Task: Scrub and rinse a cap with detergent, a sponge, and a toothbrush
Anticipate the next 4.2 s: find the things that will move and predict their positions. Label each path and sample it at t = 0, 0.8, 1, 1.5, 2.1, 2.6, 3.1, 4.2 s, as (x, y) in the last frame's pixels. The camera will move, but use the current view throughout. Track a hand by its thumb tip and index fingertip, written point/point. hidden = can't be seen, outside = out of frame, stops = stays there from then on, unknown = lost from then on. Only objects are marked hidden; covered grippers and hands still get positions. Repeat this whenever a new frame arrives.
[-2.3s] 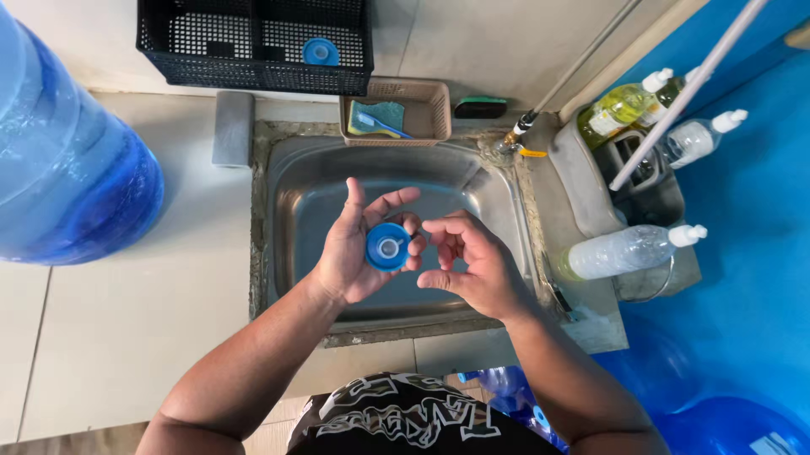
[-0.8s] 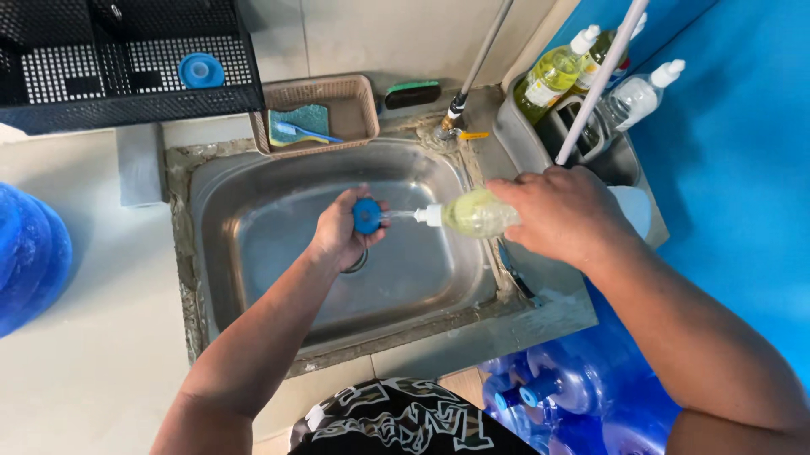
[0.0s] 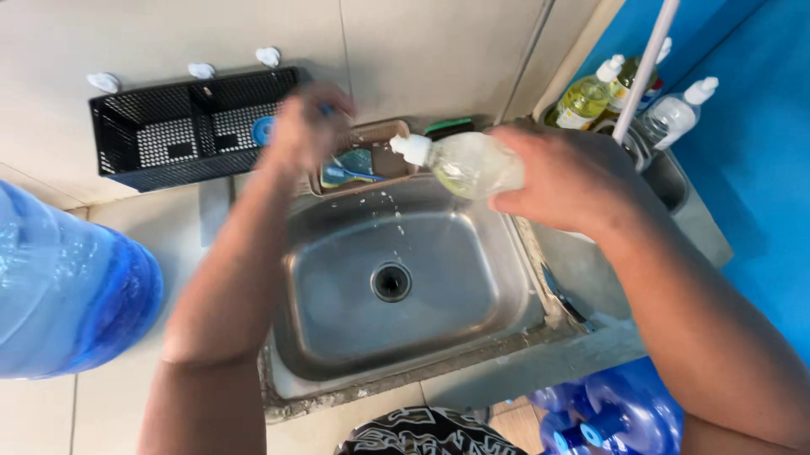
blue bottle cap: (327, 111) (364, 200) (389, 211) (378, 193) (366, 174) (347, 272) hidden hidden
clear detergent squeeze bottle: (475, 164) (473, 167) (521, 196) (629, 240) (611, 235) stops
yellow-green sponge: (347, 167) (347, 167) (347, 167) (363, 162) (389, 174) (392, 246) (362, 247) (295, 328)
left hand: (337, 120)/(352, 115) (357, 173)/(374, 175) (389, 208)/(399, 188) (358, 167)/(371, 152) (390, 176)/(372, 174) (327, 242)/(347, 259) (356, 257)/(367, 268) (289, 304)/(299, 315)
right hand: (497, 201)/(493, 137) (523, 179)/(493, 124) (570, 209)/(548, 164) (603, 249)/(647, 215) (511, 285)/(537, 255) (379, 254)/(392, 202) (364, 230)/(370, 222) (295, 328)/(285, 298)

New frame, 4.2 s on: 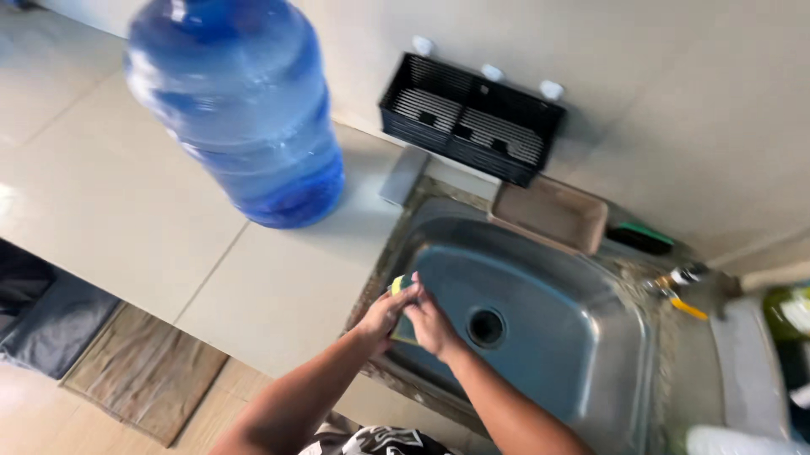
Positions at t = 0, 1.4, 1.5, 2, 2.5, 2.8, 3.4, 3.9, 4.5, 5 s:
blue bottle cap: hidden (404, 308) (431, 330) (432, 273) (459, 300) (473, 314) hidden hidden (540, 204) (540, 204)
yellow-green sponge: (404, 303) (409, 318) (435, 345) (445, 281) (505, 301) (514, 299) (443, 298) (518, 248) (565, 228) (565, 228)
yellow tap lever: (688, 308) (688, 308) (688, 308) (688, 308) (688, 308) (688, 308) (688, 308) (688, 296) (697, 295) (705, 303)
left hand: (426, 282)/(422, 296) (287, 132)/(293, 122) (238, 171)/(236, 165) (428, 268)/(440, 269) (494, 304)/(499, 307) (495, 299)/(502, 302) (466, 308)/(459, 297) (511, 266)/(509, 242) (578, 284)/(590, 284) (574, 275)/(578, 275)
right hand: (409, 303)/(414, 275) (396, 309)/(435, 308) (426, 331)/(464, 335) (426, 279)/(464, 246) (505, 274)/(513, 275) (522, 273)/(523, 274) (486, 268)/(471, 259) (707, 288)/(674, 302) (699, 294)/(693, 294) (557, 296)/(562, 287)

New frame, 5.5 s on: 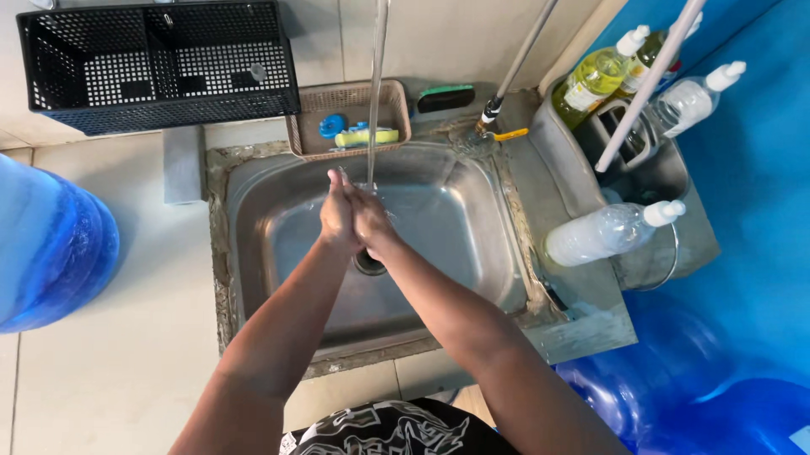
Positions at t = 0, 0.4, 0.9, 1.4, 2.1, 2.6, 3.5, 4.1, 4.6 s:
large blue water jug: (53, 243) (53, 243) (53, 243) (53, 243) (53, 243) outside (12, 203) outside outside
left hand: (334, 167)/(352, 178) (362, 164)/(361, 173) (368, 187)/(360, 197) (382, 207)/(387, 208) (287, 287)/(291, 274) outside outside outside outside
right hand: (358, 186)/(349, 189) (366, 179)/(363, 185) (368, 169)/(370, 207) (481, 157)/(499, 128) (371, 296)/(372, 275) (310, 282)/(321, 261) (258, 254)/(278, 224) (262, 299)/(274, 277) (228, 291)/(233, 270)

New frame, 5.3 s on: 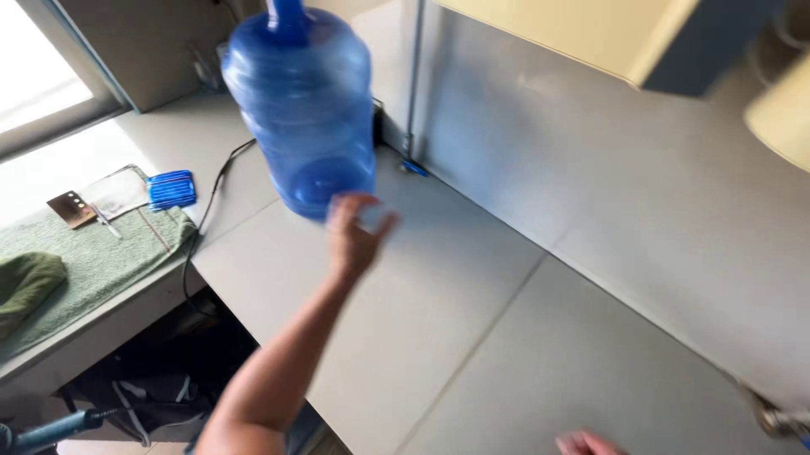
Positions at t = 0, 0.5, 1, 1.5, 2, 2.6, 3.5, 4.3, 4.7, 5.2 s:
large blue water jug: hidden hidden hidden hidden hidden outside outside outside (566, 385) (336, 271)
large blue water jug: (304, 111) (324, 128) (349, 143) (339, 139) (326, 141) stops
blue valve lever: (414, 168) (414, 168) (413, 173) (399, 147) stops
left hand: (389, 212)/(374, 202) (267, 155)/(258, 151) (293, 179)/(269, 165) (292, 182)/(263, 162) (300, 201)/(254, 176) outside outside (744, 452)/(718, 432) (423, 324)/(444, 323) (247, 260)/(286, 254)
right hand: (539, 414)/(545, 422) (379, 139)/(387, 142) (413, 166)/(429, 167) (388, 153)/(404, 150) (382, 192)/(396, 185) outside outside outside outside/(600, 450) (362, 381)/(427, 301)

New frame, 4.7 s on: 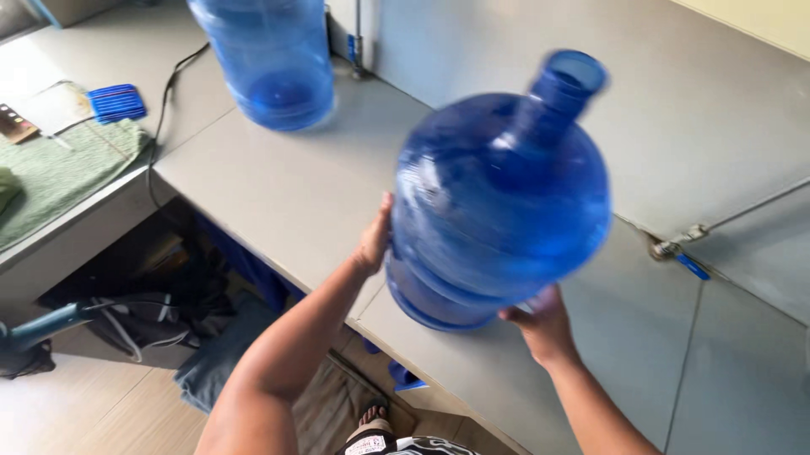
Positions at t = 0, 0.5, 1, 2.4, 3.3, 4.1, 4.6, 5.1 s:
large blue water jug: (497, 209) (302, 145) (268, 123) hidden hidden hidden hidden hidden
left hand: (384, 191)/(403, 200) (212, 154)/(249, 152) (200, 157)/(214, 174) outside outside outside outside outside
right hand: (499, 313)/(525, 262) (336, 226)/(385, 167) (333, 216)/(369, 163) outside outside outside outside outside

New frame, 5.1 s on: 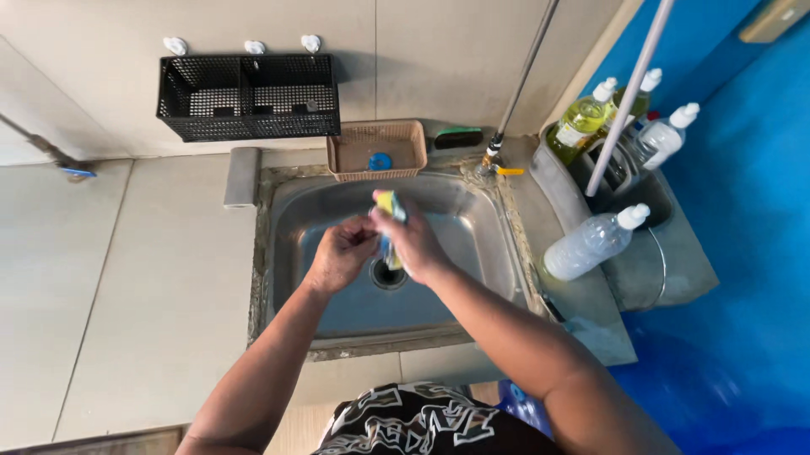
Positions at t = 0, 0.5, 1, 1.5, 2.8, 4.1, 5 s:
blue bottle cap: (383, 245) (403, 248) (398, 247) (370, 236) hidden hidden (323, 303)
blue bottle cap: (380, 162) (380, 162) (380, 162) (380, 162) (380, 162) (361, 213) (363, 207)
yellow-green sponge: (391, 221) (408, 225) (406, 225) (388, 238) (380, 214) (389, 194) (376, 203)
left hand: (381, 239)/(385, 233) (411, 252)/(415, 246) (398, 252)/(401, 251) (357, 244)/(355, 243) (369, 229)/(373, 218) (363, 196)/(373, 194) (365, 201)/(373, 206)
right hand: (371, 205)/(377, 192) (400, 208)/(396, 211) (394, 205)/(392, 204) (371, 202)/(364, 206) (366, 190)/(367, 180) (364, 182)/(377, 169) (364, 176)/(360, 164)

